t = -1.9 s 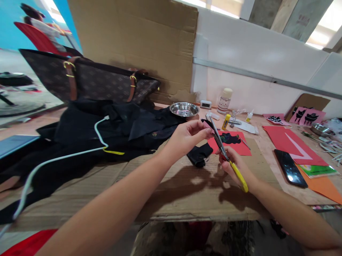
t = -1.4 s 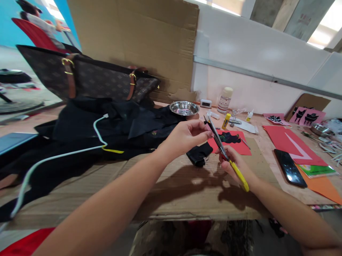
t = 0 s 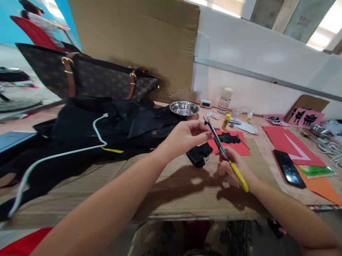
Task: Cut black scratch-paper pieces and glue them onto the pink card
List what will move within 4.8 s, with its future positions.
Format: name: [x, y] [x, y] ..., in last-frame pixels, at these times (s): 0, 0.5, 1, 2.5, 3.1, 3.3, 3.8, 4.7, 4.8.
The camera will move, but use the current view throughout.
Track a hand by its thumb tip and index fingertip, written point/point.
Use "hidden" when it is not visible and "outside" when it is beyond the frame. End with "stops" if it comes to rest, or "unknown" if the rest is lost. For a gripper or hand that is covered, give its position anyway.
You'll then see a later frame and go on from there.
small pink paper strip: [208, 128] [208, 128] [209, 127] [209, 129] [210, 129] [210, 131] [212, 134] [213, 137] [213, 137]
tiny black scratch-paper piece: [206, 123] [206, 123] [207, 123] [208, 125] [209, 125] [208, 126] [209, 127] stops
left hand: [216, 136]/[206, 137] [216, 136]/[206, 136] [216, 133]/[211, 134] [219, 135]/[209, 138] [218, 135]/[211, 136] [217, 132]/[211, 137] [216, 132]/[212, 138] stops

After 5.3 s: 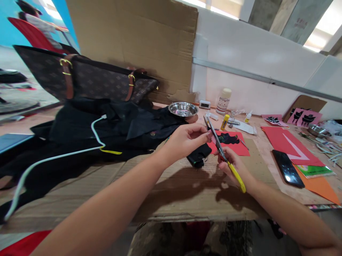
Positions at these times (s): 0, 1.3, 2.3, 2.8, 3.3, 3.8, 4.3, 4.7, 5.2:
yellow and red handled scissors: [223, 153] [223, 153] [223, 154] [223, 154] [223, 153] [229, 148] [236, 146] [233, 147] [234, 150]
small pink paper strip: [212, 138] [212, 138] [212, 140] [213, 140] [212, 140] [213, 142] [220, 152] [220, 149] hidden
left hand: [216, 135]/[210, 142] [214, 135]/[209, 138] [215, 137]/[208, 140] [214, 136]/[208, 140] [213, 136]/[209, 138] [214, 139]/[209, 140] [222, 155]/[220, 155] [221, 154]/[221, 150] [218, 149]/[214, 149]
right hand: [214, 164]/[216, 157] [216, 165]/[214, 157] [215, 164]/[215, 156] [215, 164]/[215, 156] [213, 165]/[215, 156] [222, 156]/[220, 150] [220, 151]/[226, 143] [220, 153]/[223, 146] [220, 155]/[224, 146]

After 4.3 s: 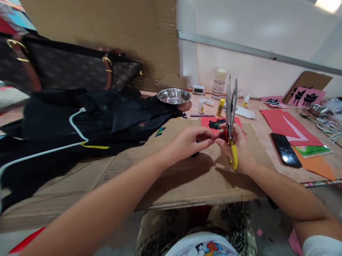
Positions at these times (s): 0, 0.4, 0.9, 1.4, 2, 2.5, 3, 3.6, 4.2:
yellow and red handled scissors: [231, 132] [228, 133] [229, 136] [217, 139] stops
left hand: [216, 142]/[214, 142] [215, 141]/[215, 137] [212, 136]/[208, 137] [205, 121]/[199, 123] [207, 124]/[199, 125] stops
right hand: [213, 138]/[221, 129] [214, 140]/[217, 132] [213, 142]/[218, 133] [209, 151]/[210, 143] [210, 152]/[210, 143] [210, 152]/[210, 144] [208, 151]/[211, 143] [209, 149]/[211, 143] [209, 153]/[209, 143]

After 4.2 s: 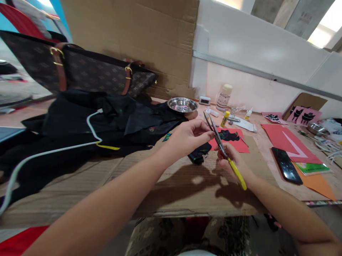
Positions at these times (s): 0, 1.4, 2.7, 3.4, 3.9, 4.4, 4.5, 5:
yellow and red handled scissors: [223, 150] [224, 150] [234, 137] [248, 140] [258, 140] [257, 144] stops
large black scratch-paper scrap: [199, 153] [199, 153] [199, 153] [199, 153] [205, 155] [191, 151] stops
left hand: [218, 136]/[209, 137] [219, 138]/[210, 137] [216, 131]/[213, 130] [203, 122]/[201, 123] [212, 142]/[208, 145] [193, 136]/[190, 138] [192, 135]/[189, 137] [190, 134]/[187, 136]
right hand: [218, 161]/[215, 152] [220, 160]/[216, 153] [223, 142]/[227, 134] [240, 140]/[238, 128] [252, 138]/[254, 134] [253, 137]/[254, 136] [248, 135]/[247, 134] [205, 189]/[194, 168]

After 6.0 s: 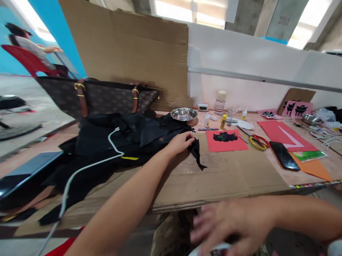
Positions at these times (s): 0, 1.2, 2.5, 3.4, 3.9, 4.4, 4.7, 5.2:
yellow glue stick: [223, 122] [223, 122] [220, 126] [229, 136] [228, 134] [219, 136] [222, 136] [223, 134]
yellow glue stick cap: [224, 117] [224, 117] [220, 123] [221, 115] stops
large black scratch-paper scrap: [196, 151] [193, 150] [196, 149] [202, 156] stops
left hand: [195, 140]/[193, 142] [195, 137]/[195, 139] [193, 139]/[192, 142] [215, 158]/[215, 161] [229, 139]/[225, 136] [220, 131]/[216, 132] [223, 132]/[218, 132] [224, 134]/[217, 131]
right hand: outside/[196, 249] [208, 124]/[212, 114] [215, 126]/[219, 126] [224, 132]/[221, 134] [222, 140]/[221, 126] [224, 144]/[217, 131] [232, 132]/[218, 132] [233, 132]/[223, 142]

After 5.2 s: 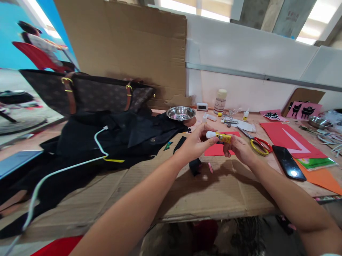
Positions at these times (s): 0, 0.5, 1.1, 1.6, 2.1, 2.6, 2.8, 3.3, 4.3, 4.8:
yellow glue stick: [220, 137] [219, 137] [221, 142] [222, 141] [222, 140] [222, 141] [223, 141] [225, 143] [227, 155] [226, 154]
tiny black scratch-paper piece: hidden hidden hidden [214, 143] [215, 141] hidden hidden hidden [212, 176] hidden
left hand: [221, 138]/[213, 134] [221, 139]/[213, 134] [224, 145]/[219, 138] [219, 142]/[223, 138] [219, 141]/[222, 138] [223, 143]/[222, 136] [223, 144]/[221, 140] [213, 168]/[217, 171] [218, 204]/[215, 189] unknown
right hand: [231, 136]/[221, 146] [228, 137]/[220, 142] [220, 148]/[217, 141] [223, 147]/[218, 141] [221, 147]/[218, 143] [220, 148]/[217, 138] [216, 153]/[217, 142] [228, 140]/[226, 149] [218, 160]/[222, 155] [218, 160]/[218, 151]

